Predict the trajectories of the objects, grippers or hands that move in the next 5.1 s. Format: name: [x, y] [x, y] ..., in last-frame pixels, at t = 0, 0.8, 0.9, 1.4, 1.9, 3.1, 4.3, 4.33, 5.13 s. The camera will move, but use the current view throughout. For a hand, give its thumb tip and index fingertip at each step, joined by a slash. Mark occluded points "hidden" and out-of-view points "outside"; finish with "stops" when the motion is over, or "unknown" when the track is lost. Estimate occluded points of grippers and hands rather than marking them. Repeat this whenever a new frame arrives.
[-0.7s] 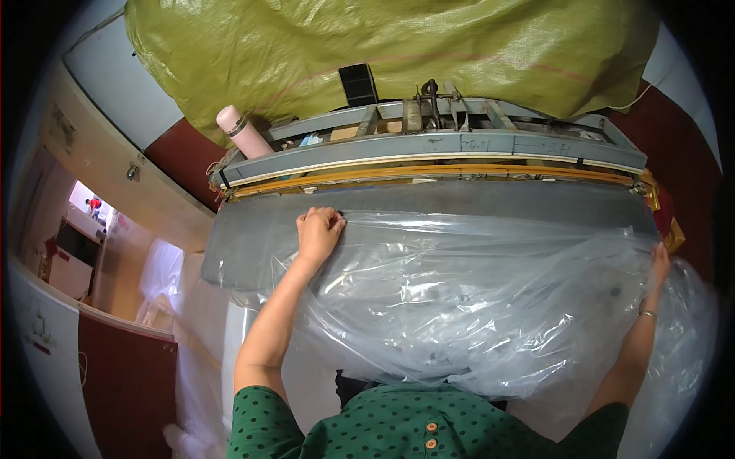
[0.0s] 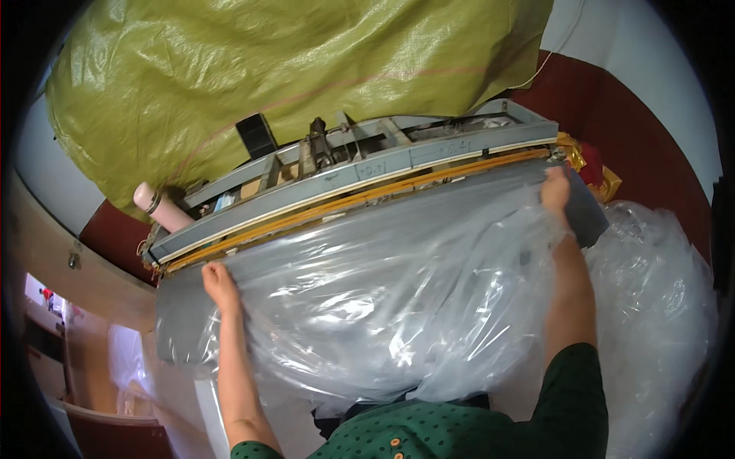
clear plastic sheet: [396, 296] [392, 276] [387, 281] [344, 311] [363, 326] [346, 325] [353, 293] stops
left hand: [219, 263]/[223, 266] [204, 253]/[204, 256] [205, 253]/[206, 256] [181, 305]/[177, 305] [219, 372]/[222, 369] [196, 326]/[197, 301] [185, 262]/[187, 266] [185, 260]/[188, 265] [201, 283]/[197, 283]
right hand: [554, 169]/[554, 172] [539, 160]/[542, 157] [537, 160]/[539, 158] [348, 207]/[353, 199] [504, 221]/[513, 225] [522, 222]/[530, 228] [499, 159]/[501, 166] [499, 158]/[501, 165] [511, 174]/[518, 183]

